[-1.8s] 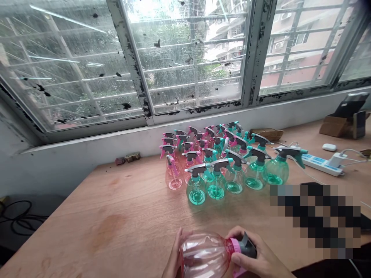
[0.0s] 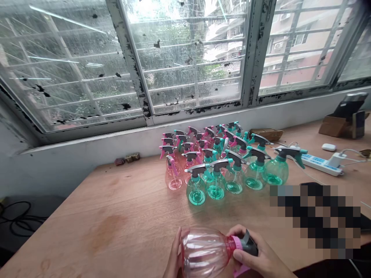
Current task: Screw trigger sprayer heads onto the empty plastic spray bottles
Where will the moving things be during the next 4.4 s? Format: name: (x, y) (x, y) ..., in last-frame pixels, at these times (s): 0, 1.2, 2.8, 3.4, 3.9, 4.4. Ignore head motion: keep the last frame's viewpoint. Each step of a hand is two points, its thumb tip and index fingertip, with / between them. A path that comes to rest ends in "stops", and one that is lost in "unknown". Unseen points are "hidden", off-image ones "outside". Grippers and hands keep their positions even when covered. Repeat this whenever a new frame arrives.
pink spray bottle with trigger head: (211, 251) (210, 253) outside (228, 263) (225, 251) (220, 248)
left hand: (187, 255)/(188, 223) (188, 251)/(188, 225) (266, 266)/(267, 242) (309, 266)/(310, 235) (227, 276)/(227, 244) (203, 267)/(190, 223)
right hand: (234, 254)/(228, 244) (235, 257)/(229, 246) outside/(253, 269) unknown

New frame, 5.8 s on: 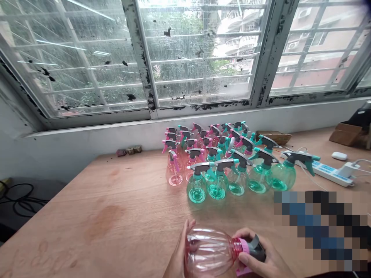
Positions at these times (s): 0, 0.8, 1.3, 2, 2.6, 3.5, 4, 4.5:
left hand: (208, 261)/(189, 216) (206, 268)/(182, 216) (209, 266)/(187, 217) (212, 277)/(189, 216) (210, 276)/(186, 216) outside/(189, 216) outside/(188, 219) (209, 268)/(189, 218)

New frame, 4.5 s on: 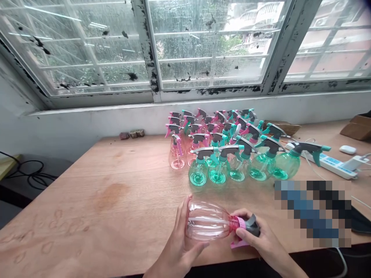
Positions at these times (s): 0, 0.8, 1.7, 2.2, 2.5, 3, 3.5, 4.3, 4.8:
left hand: (206, 239)/(189, 197) (201, 238)/(187, 199) (206, 241)/(187, 198) (209, 250)/(186, 198) (208, 251)/(187, 198) (208, 253)/(186, 199) (208, 250)/(187, 199) (203, 251)/(185, 198) (210, 243)/(186, 197)

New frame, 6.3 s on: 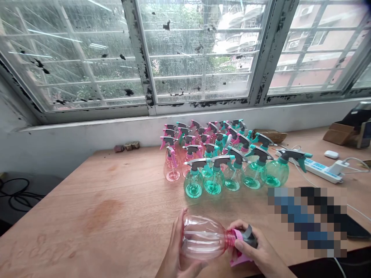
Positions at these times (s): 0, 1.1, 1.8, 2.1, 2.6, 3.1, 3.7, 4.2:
left hand: (203, 261)/(184, 211) (201, 272)/(184, 212) (203, 263)/(183, 211) (204, 263)/(182, 211) (203, 268)/(180, 212) (202, 266)/(181, 211) (200, 262)/(183, 211) (198, 265)/(180, 212)

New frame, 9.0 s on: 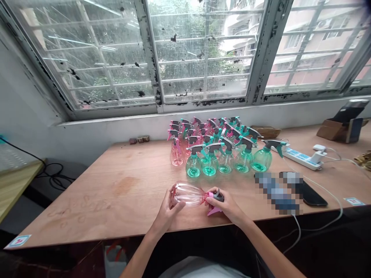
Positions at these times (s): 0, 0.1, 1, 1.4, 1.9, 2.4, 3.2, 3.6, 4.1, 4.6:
left hand: (184, 199)/(178, 181) (187, 203)/(179, 181) (184, 209)/(176, 185) (185, 210)/(178, 183) (185, 209)/(177, 184) (185, 210)/(178, 184) (185, 208)/(176, 183) (185, 207)/(178, 183) (185, 208)/(178, 184) (187, 212)/(179, 185)

